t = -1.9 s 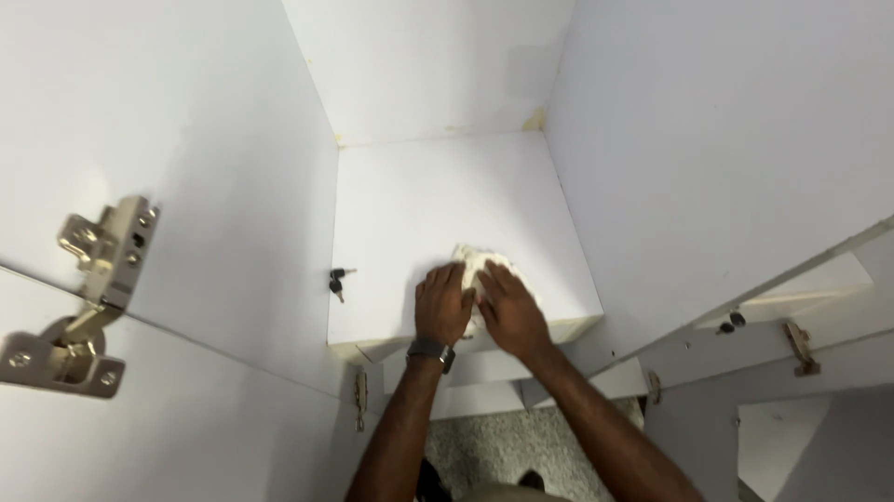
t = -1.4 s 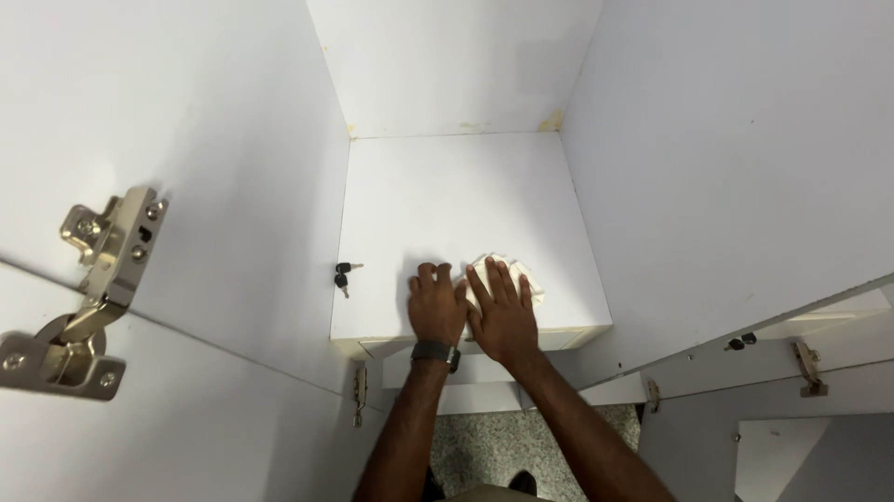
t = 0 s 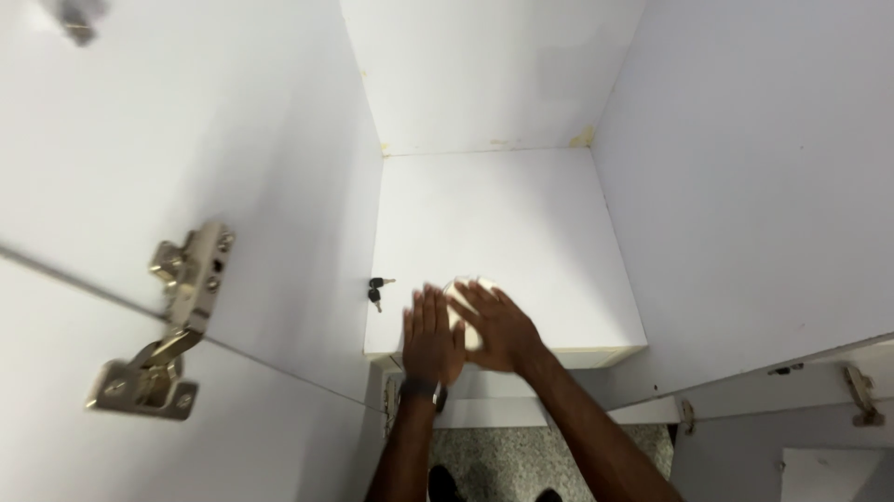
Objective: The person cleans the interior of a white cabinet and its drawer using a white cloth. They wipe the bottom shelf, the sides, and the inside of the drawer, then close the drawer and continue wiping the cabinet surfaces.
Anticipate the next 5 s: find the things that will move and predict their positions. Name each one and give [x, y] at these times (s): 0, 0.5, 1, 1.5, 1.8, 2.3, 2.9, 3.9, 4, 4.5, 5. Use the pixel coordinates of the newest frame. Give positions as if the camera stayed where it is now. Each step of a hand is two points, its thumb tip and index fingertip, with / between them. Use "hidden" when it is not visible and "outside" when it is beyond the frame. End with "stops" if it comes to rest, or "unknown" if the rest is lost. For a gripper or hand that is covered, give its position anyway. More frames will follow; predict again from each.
white cloth: [471, 310] [537, 280] [499, 341] [611, 306] [599, 259] [571, 286] [531, 314] [476, 337] [493, 339] [507, 347] [498, 360]
left hand: [461, 320]/[437, 290] [533, 285]/[516, 251] [487, 351]/[459, 318] [569, 302]/[560, 267] [564, 318]/[541, 277] [561, 335]/[510, 280] [518, 336]/[493, 296] [455, 376]/[454, 352] [473, 377]/[471, 348] [478, 363]/[483, 351] [442, 445]/[460, 436]
right hand: [453, 345]/[455, 291] [533, 296]/[539, 265] [498, 378]/[489, 337] [575, 302]/[586, 269] [565, 243]/[592, 218] [546, 293]/[557, 261] [502, 338]/[504, 301] [454, 368]/[454, 323] [466, 371]/[471, 325] [495, 367]/[492, 334] [490, 379]/[486, 345]

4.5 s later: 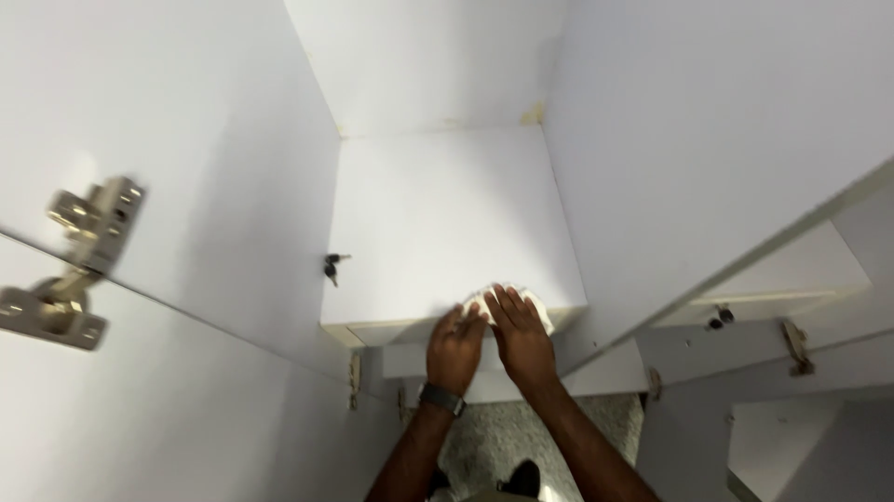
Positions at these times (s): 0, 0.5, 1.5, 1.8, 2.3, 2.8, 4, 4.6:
white cloth: [504, 310] [497, 322] [625, 251] [643, 243] [650, 225] [652, 220] [729, 189] [678, 187]
left hand: [477, 327]/[482, 315] [446, 408]/[463, 399] [585, 386]/[592, 389] [685, 281]/[662, 249] [677, 251]/[636, 216] [681, 246]/[627, 211] [670, 243]/[625, 212] [662, 233]/[627, 205]
right hand: [493, 330]/[490, 298] [489, 340]/[484, 307] [607, 271]/[630, 241] [613, 264]/[614, 233] [633, 245]/[628, 211] [628, 245]/[626, 208] [692, 195]/[710, 166] [650, 200]/[655, 169]

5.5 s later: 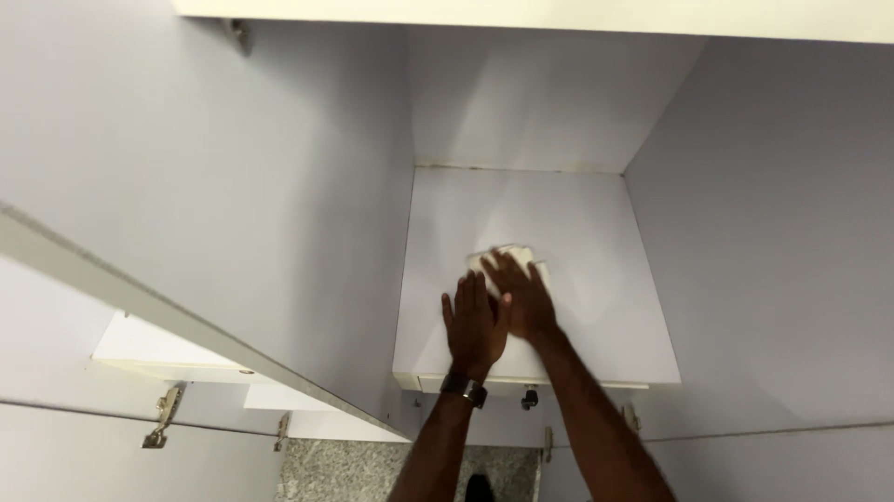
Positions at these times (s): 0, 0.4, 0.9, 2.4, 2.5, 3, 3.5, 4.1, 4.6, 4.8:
white cloth: [506, 269] [564, 298] [462, 247] [441, 235] [449, 238] [495, 266] [478, 284] [537, 326] [594, 304] [518, 323]
left hand: [510, 298]/[482, 272] [580, 309]/[553, 279] [469, 252]/[430, 232] [476, 286]/[446, 252] [472, 289]/[446, 255] [499, 289]/[473, 254] [495, 304]/[476, 276] [486, 333]/[486, 300] [485, 338]/[475, 302] [475, 347]/[459, 305]
right hand: [484, 294]/[486, 257] [549, 321]/[556, 290] [559, 309]/[561, 292] [435, 256]/[428, 222] [444, 255]/[437, 225] [484, 294]/[483, 256] [568, 315]/[574, 300] [502, 334]/[513, 302] [560, 298]/[582, 274] [481, 339]/[491, 302]

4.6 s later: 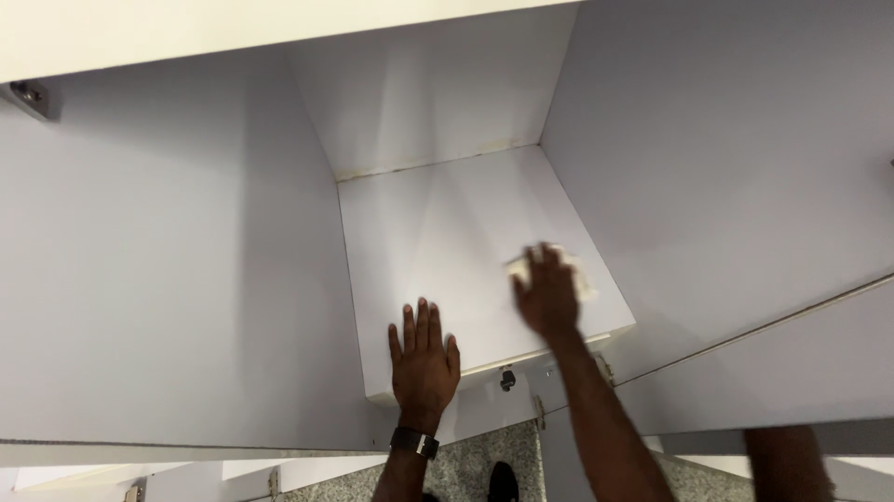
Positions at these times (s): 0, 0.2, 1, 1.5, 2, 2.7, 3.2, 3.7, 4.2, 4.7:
white cloth: [548, 275] [478, 313] [393, 352] [496, 329] [589, 304] [459, 344] [457, 317] [456, 321] stops
left hand: [450, 337]/[431, 304] [442, 348]/[416, 311] [420, 402]/[402, 362] [492, 368]/[490, 330] [578, 346]/[591, 295] [458, 388]/[444, 339] [459, 344]/[439, 301] [461, 350]/[440, 306] [455, 348]/[437, 305] [454, 351]/[436, 310]
right hand: [514, 277]/[530, 248] [446, 339]/[447, 300] [384, 392]/[358, 361] [488, 368]/[476, 330] [572, 340]/[573, 292] [451, 385]/[440, 335] [448, 341]/[446, 301] [448, 344]/[444, 306] stops

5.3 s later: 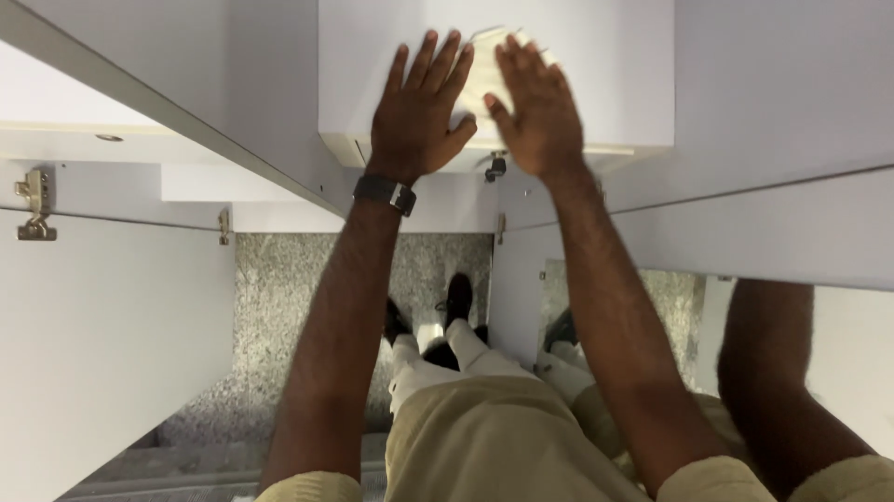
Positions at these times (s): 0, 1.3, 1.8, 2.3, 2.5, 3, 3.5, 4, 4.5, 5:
white cloth: [500, 75] [509, 106] [387, 94] [375, 116] [389, 123] [400, 138] [450, 159] [568, 45] [730, 55] [586, 22]
left hand: [470, 116]/[466, 47] [496, 112]/[499, 56] [393, 160]/[385, 124] [380, 169]/[358, 133] [391, 171]/[371, 136] [423, 176]/[399, 147] [449, 197]/[443, 172] [544, 119]/[549, 84] [688, 105]/[698, 86] [560, 89]/[559, 59]
right hand: [486, 97]/[502, 46] [483, 135]/[497, 72] [381, 137]/[378, 73] [377, 166]/[351, 114] [401, 163]/[369, 125] [423, 188]/[420, 147] [454, 200]/[460, 167] [551, 122]/[563, 80] [654, 112]/[719, 81] [558, 77]/[591, 33]

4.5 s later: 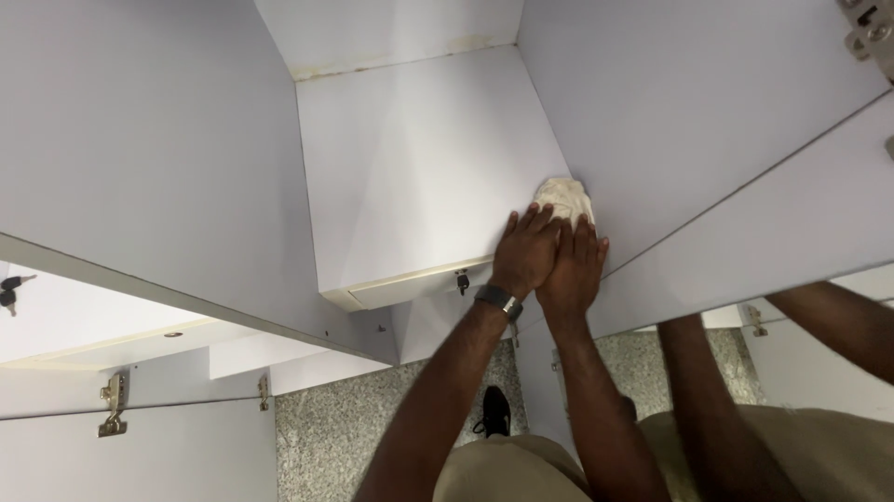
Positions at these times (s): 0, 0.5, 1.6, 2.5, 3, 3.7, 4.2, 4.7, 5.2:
white cloth: [563, 205] [467, 209] [494, 241] [529, 159] [516, 180] stops
left hand: [557, 237]/[561, 222] [467, 249]/[463, 229] [484, 270]/[484, 246] [441, 264]/[441, 248] [448, 306]/[441, 291] [452, 295]/[445, 292] [455, 297]/[448, 296] [453, 298]/[448, 288] [457, 305]/[448, 288]
right hand: [535, 247]/[568, 218] [464, 241]/[477, 210] [505, 278]/[502, 258] [544, 190]/[542, 168] [506, 270]/[507, 268] [465, 285]/[450, 292] [460, 285]/[448, 296] stops

